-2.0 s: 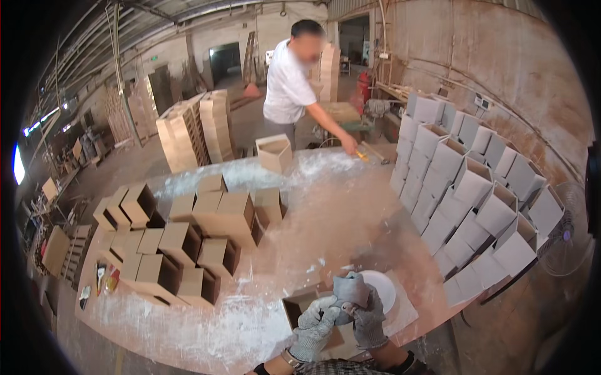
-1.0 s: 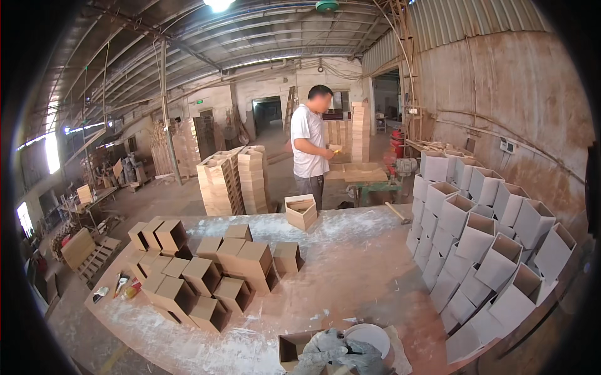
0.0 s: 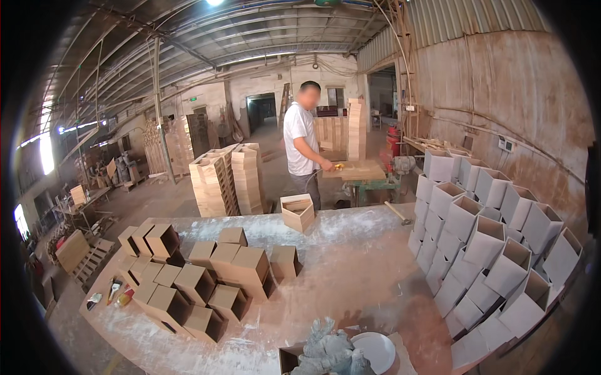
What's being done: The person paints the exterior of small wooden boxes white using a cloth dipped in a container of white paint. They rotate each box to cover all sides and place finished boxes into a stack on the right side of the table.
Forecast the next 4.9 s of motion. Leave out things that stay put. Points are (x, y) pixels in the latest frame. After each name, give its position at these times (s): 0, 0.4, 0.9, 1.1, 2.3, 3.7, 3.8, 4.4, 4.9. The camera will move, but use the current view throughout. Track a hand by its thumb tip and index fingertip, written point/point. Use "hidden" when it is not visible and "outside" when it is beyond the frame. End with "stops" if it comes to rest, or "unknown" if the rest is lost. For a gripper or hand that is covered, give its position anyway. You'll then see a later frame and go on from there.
small square wooden box: (292, 360) (292, 360) (292, 360) (304, 361) (301, 361) (311, 362) stops
paint-soaked cloth: (331, 345) (329, 350) (341, 357) (349, 353) (365, 355) (383, 359) (387, 363) (377, 361) (331, 352)
left hand: (319, 359)/(319, 343) (308, 353)/(311, 340) outside/(283, 363) outside/(278, 362) outside outside stops
right hand: (345, 353)/(341, 340) (344, 350)/(339, 336) (345, 353)/(339, 340) (351, 359)/(343, 346) (370, 362)/(365, 356) (384, 360)/(389, 357) (386, 366)/(392, 364) (382, 366)/(379, 363) (337, 356)/(336, 347)

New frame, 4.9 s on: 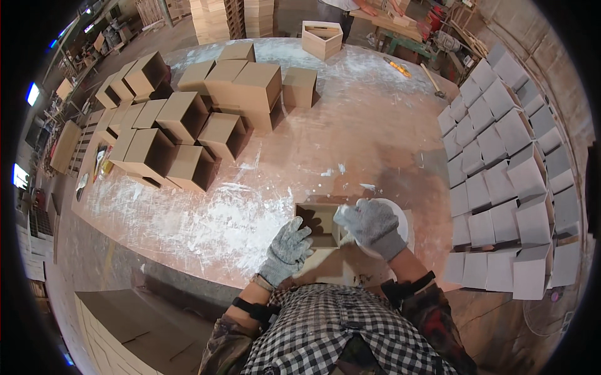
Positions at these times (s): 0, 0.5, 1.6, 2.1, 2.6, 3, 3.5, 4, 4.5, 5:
small square wooden box: (317, 226) (318, 226) (304, 214) (299, 215) (314, 217) (314, 217) (313, 217) (315, 216) (306, 214) (318, 217)
paint-soaked cloth: (342, 217) (338, 206) (354, 248) (345, 232) (347, 206) (336, 241) (335, 235) (334, 217) (347, 245) (361, 226)
left hand: (309, 252)/(308, 242) (310, 252)/(309, 242) (313, 242)/(306, 237) (289, 241)/(294, 230) (301, 249)/(309, 232) (302, 246)/(310, 233) (300, 248)/(310, 234) (304, 246)/(312, 231) (300, 245)/(307, 232) (322, 243)/(324, 225)
right hand: (348, 224)/(348, 211) (342, 212)/(341, 200) (357, 262)/(352, 246) (352, 242)/(345, 228) (351, 219)/(352, 203) (344, 250)/(343, 239) (342, 246)/(336, 236) (343, 227)/(338, 216) (352, 256)/(352, 244) (363, 236)/(364, 221)

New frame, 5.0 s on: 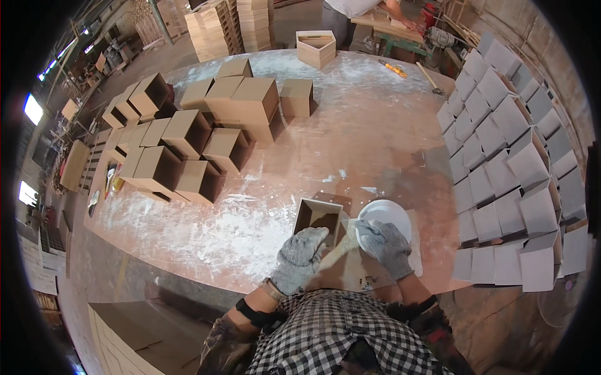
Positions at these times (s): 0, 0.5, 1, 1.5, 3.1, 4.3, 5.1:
paint-soaked cloth: (362, 228) (334, 243) (344, 213) (346, 209) (338, 208) (343, 229) (346, 254)
left hand: (323, 247)/(324, 229) (315, 257)/(320, 241) (317, 255)/(322, 238) stops
right hand: (365, 238)/(365, 223) (342, 252)/(337, 240) (353, 226)/(349, 215) (349, 217)/(348, 209) (344, 219)/(338, 211) (348, 239)/(345, 231) (352, 264)/(350, 256)

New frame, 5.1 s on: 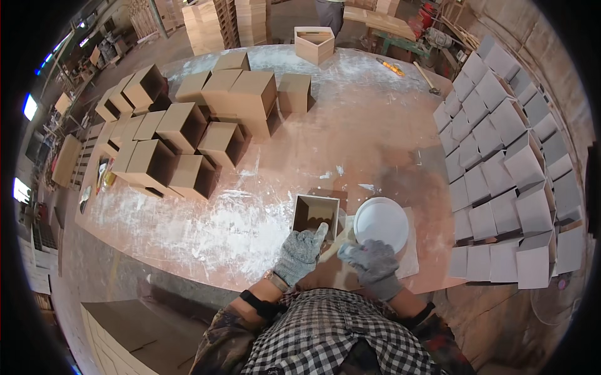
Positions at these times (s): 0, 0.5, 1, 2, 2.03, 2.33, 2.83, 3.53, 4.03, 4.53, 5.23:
paint-soaked cloth: (346, 251) (354, 243) (352, 224) (333, 240) (331, 247) (347, 211) (340, 215) (331, 245) (351, 208) (338, 246) (340, 204)
left hand: (316, 249)/(321, 223) (305, 246)/(304, 238) (322, 255)/(317, 240) stops
right hand: (352, 261)/(349, 253) (358, 256)/(357, 242) (355, 233)/(357, 223) (339, 244)/(339, 235) (339, 250)/(338, 240) (351, 217)/(353, 212) (350, 224)/(339, 214) (334, 254)/(336, 248) (357, 215)/(357, 207) (348, 251)/(338, 242) (344, 201)/(353, 202)

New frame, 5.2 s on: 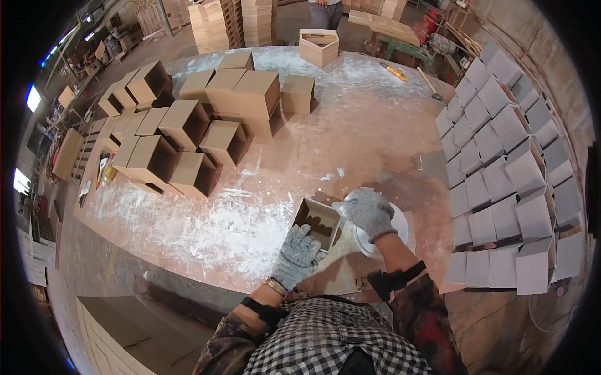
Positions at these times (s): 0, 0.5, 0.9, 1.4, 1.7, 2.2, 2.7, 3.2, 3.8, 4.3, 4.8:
small square wooden box: (317, 223) (318, 223) (318, 221) (318, 223) (317, 222) (316, 223) (314, 222) (320, 222) (300, 212) stops
paint-soaked cloth: (340, 206) (349, 196) (329, 248) (340, 239) (342, 229) (331, 242) (328, 246) (341, 239) hidden hidden hidden
left hand: (321, 254)/(316, 245) (321, 255)/(316, 246) (321, 255)/(316, 246) (322, 254)/(315, 245) (321, 252)/(315, 244) (320, 254)/(315, 245) (317, 253)/(311, 249) (323, 250)/(321, 240) (308, 237)/(304, 235) stops
right hand: (343, 204)/(352, 205) (347, 204)/(356, 200) (342, 254)/(342, 247) (342, 249)/(343, 239) (351, 238)/(348, 228) (339, 247)/(337, 240) (331, 252)/(331, 246) (337, 241)/(346, 232) (342, 249)/(343, 244) (344, 245)/(344, 240) (349, 242)/(348, 238)

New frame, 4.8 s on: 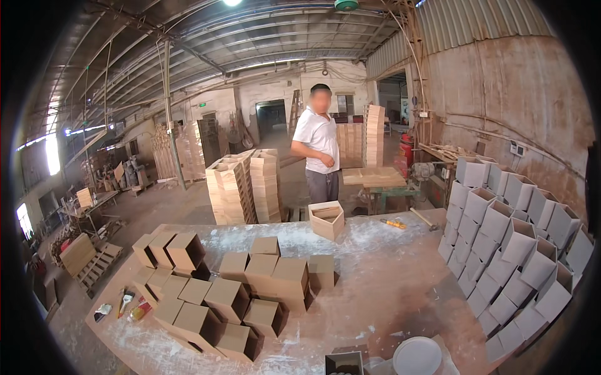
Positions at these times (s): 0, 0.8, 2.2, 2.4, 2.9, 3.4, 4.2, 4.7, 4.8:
small square wooden box: (344, 365) (343, 363) (362, 367) (360, 368) (351, 368) (356, 374) outside stops
paint-soaked cloth: hidden hidden (405, 365) (405, 365) (401, 366) (408, 372) (424, 367) (420, 360) (416, 363)
left hand: outside outside outside outside outside/(346, 374) outside outside stops
right hand: (391, 374)/(390, 372) (394, 374)/(392, 371) (412, 368)/(405, 363) (413, 373)/(412, 363) (408, 373)/(403, 366) outside/(418, 367) (428, 368)/(425, 369) (423, 361)/(423, 361) (420, 363)/(420, 362)

